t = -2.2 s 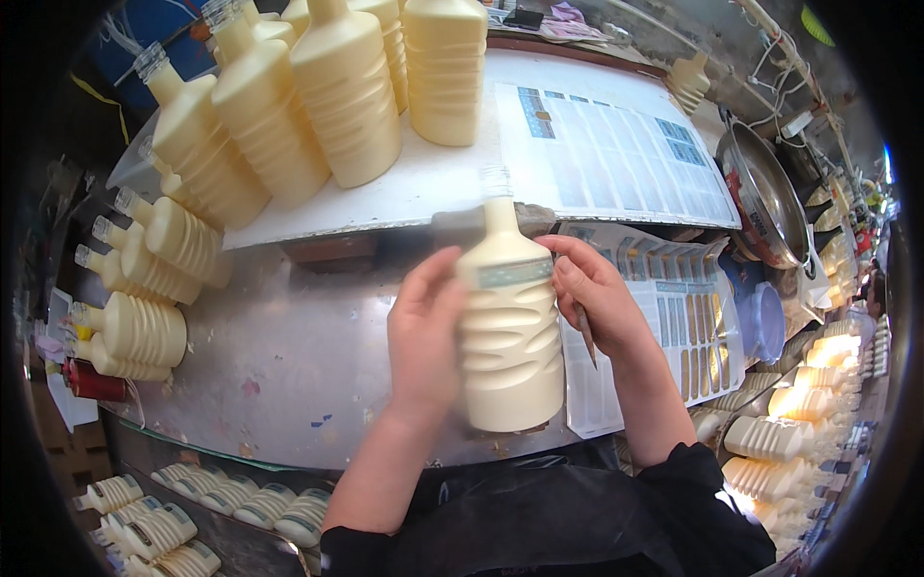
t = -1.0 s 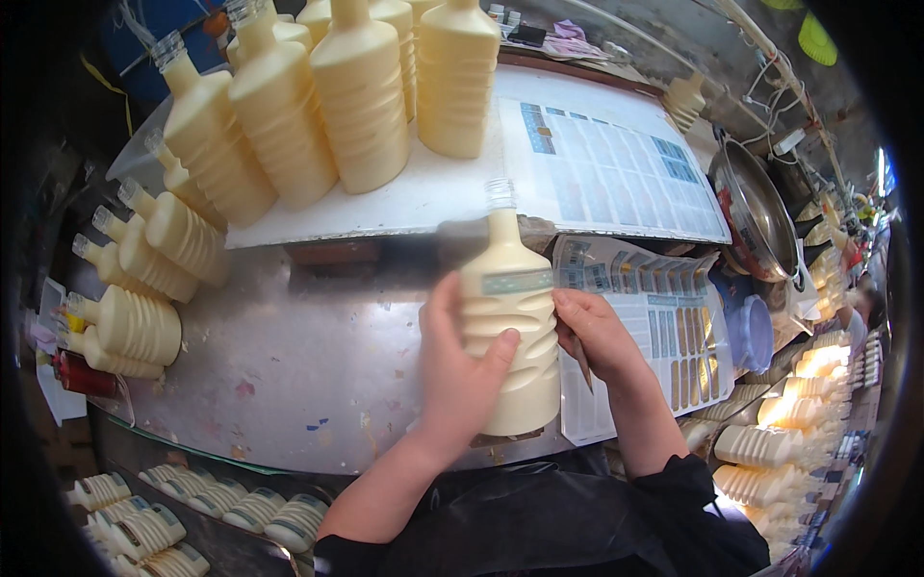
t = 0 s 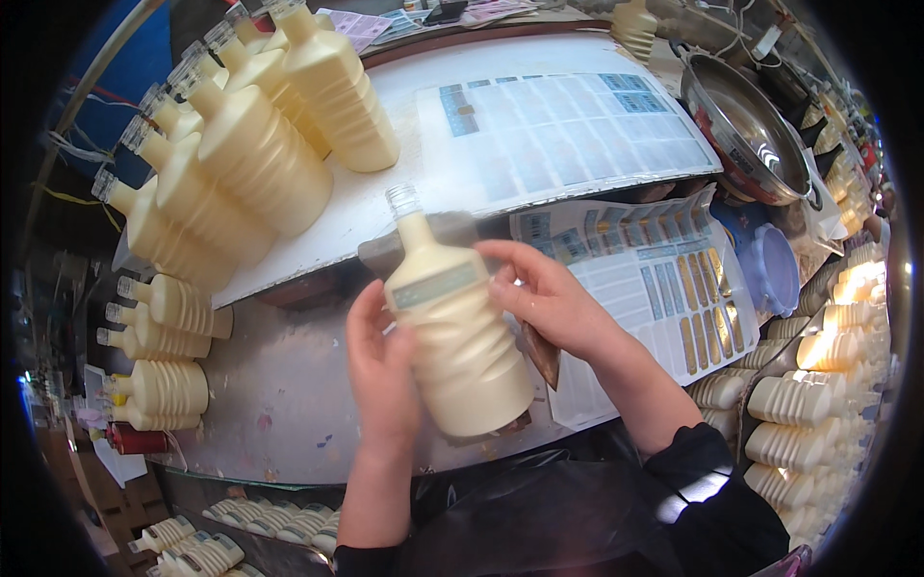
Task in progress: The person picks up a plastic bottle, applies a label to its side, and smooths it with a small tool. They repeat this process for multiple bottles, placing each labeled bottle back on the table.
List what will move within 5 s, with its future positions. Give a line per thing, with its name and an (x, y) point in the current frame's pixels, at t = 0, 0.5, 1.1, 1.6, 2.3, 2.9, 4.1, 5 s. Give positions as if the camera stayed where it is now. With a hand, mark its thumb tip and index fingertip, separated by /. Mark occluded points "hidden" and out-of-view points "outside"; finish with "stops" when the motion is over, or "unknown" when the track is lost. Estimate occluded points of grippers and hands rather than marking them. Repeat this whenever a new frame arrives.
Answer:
cream ribbed bottle: (453, 332) (456, 332) (453, 330) (455, 330) (459, 330) (453, 324) (461, 326) (477, 379)
brown flat scraper: (541, 353) (525, 337) (531, 332) (523, 331) (474, 216) (425, 219) (483, 201) hidden
left hand: (409, 324)/(380, 284) (396, 292)/(391, 277) (392, 294)/(392, 275) (395, 291)/(392, 275) (401, 293)/(400, 275) (470, 325)/(410, 277) (391, 288)/(406, 270) (467, 339)/(405, 285)
right hand: (487, 289)/(478, 253) (471, 266)/(470, 253) (478, 257)/(462, 248) (474, 255)/(465, 254) (478, 223)/(479, 185) (447, 228)/(439, 186) (495, 210)/(493, 175) (393, 246)/(389, 223)

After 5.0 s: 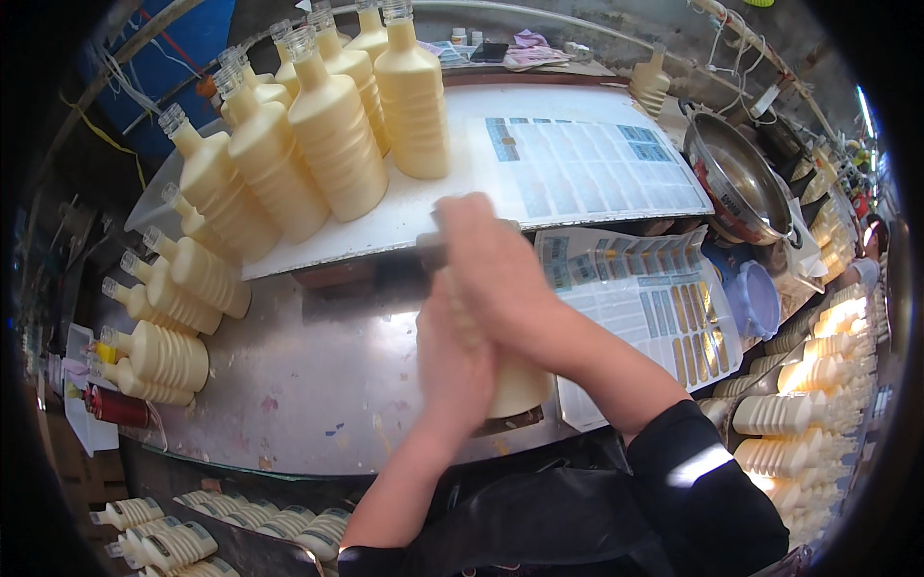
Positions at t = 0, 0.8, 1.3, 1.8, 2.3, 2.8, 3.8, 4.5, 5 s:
cream ribbed bottle: (508, 368) (491, 327) (519, 367) (483, 323) stops
brown flat scraper: hidden (465, 215) (453, 219) (533, 212) (639, 202) (642, 260) hidden (556, 433) (557, 435)
blue strip label: hidden (457, 282) (464, 279) (471, 276) (468, 284) (474, 275) (478, 264) stops
blue rectangular label: hidden hidden hidden hidden hidden (629, 200) (506, 379) stops
left hand: (503, 330)/(452, 277) (511, 336)/(429, 284) (516, 334)/(455, 275) (495, 347)/(425, 280) (500, 368)/(428, 301) (489, 365)/(425, 313) (489, 377)/(447, 342) (495, 385)/(446, 344) (493, 388)/(445, 344)
right hand: (454, 237)/(453, 218) (475, 227)/(474, 202) (466, 239)/(465, 203) (551, 220)/(559, 186) (647, 170)/(643, 168) (639, 229)/(640, 216) (544, 406)/(547, 377) (519, 383)/(534, 327) (520, 383)/(535, 326)

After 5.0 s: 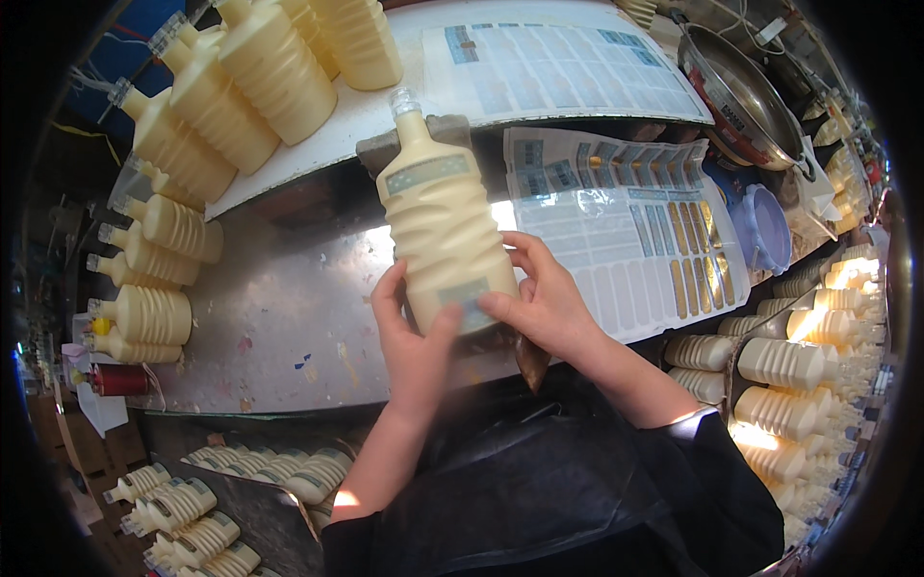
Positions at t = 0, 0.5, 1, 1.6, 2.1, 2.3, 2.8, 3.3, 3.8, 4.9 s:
brown flat scraper: (531, 361) (535, 355) (532, 359) (532, 355) (489, 299) (473, 275) (475, 294) (477, 311) (502, 300) hidden
left hand: (454, 307)/(400, 261) (448, 306)/(398, 260) (454, 307)/(400, 261) (466, 310)/(404, 259) (468, 308)/(404, 258) (471, 308)/(405, 258) (392, 296)/(401, 257) (431, 297)/(396, 259) (454, 288)/(394, 258) (402, 286)/(406, 261)
right hand: (484, 301)/(503, 237) (488, 290)/(497, 239) (484, 294)/(501, 235) (484, 291)/(502, 232) (494, 270)/(486, 258) (500, 297)/(485, 275) (467, 389)/(445, 370) (481, 305)/(492, 275) (515, 286)/(525, 259) (458, 369)/(448, 355)

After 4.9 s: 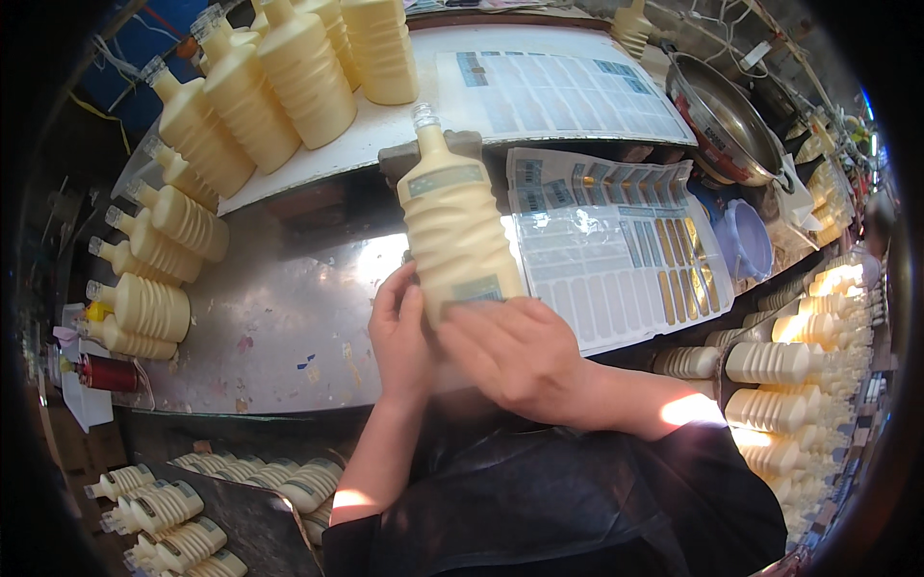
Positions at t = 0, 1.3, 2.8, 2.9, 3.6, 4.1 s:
brown flat scraper: hidden (569, 343) (647, 362) (647, 360) (664, 372) (571, 291)
gold strip label: hidden hidden (626, 311) (626, 311) (640, 326) (506, 208)
left hand: (411, 289)/(414, 266) (454, 314)/(426, 269) (448, 318)/(432, 273) (448, 320)/(432, 272) (448, 308)/(396, 249) (450, 251)/(393, 210)
right hand: (469, 360)/(461, 346) (568, 288)/(560, 296) (648, 322)/(640, 293) (655, 315)/(645, 287) (659, 330)/(654, 345) (513, 221)/(517, 225)

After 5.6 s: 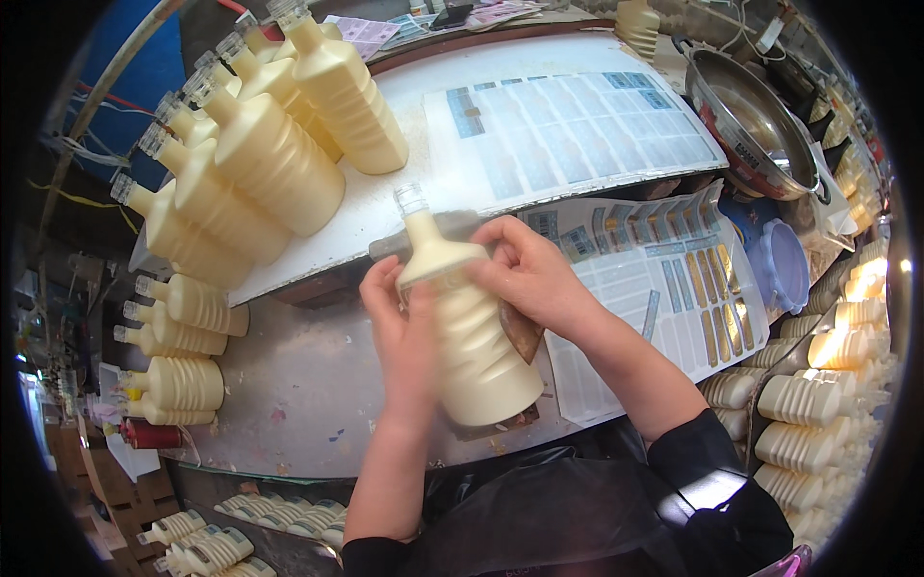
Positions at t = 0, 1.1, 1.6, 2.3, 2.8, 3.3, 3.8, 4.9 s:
left hand: (407, 277)/(398, 260) (427, 277)/(409, 261) (423, 275)/(412, 261) (420, 276)/(410, 262) (422, 277)/(411, 263) (422, 278)/(410, 261) (432, 276)/(412, 261) (432, 274)/(413, 261)
right hand: (466, 270)/(478, 251) (467, 262)/(474, 252) (467, 260)/(472, 250) (473, 258)/(468, 250) (475, 249)/(470, 242) (471, 256)/(469, 250) (472, 255)/(470, 251) (464, 269)/(479, 251)

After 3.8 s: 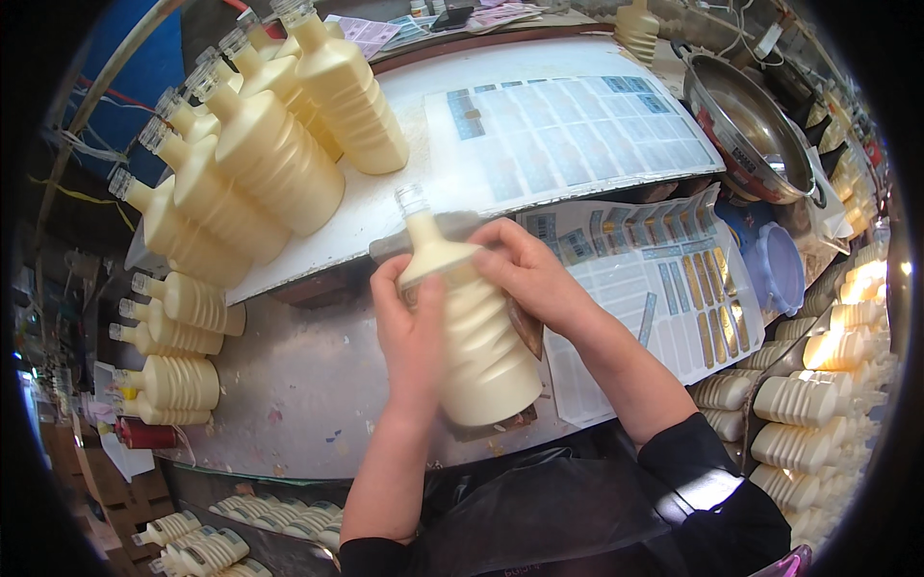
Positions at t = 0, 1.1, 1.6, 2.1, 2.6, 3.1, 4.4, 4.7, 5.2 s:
brown flat scraper: (527, 329) (525, 335) (524, 335) (531, 292) (513, 244) (523, 322) (523, 327) (520, 330) (511, 334)
right hand: (472, 255)/(469, 251) (464, 269)/(478, 252) (463, 269)/(478, 252) (505, 221)/(487, 234) (512, 239)/(515, 213) (469, 256)/(470, 256) (471, 267)/(489, 248) (468, 270)/(489, 248) (457, 273)/(487, 250)

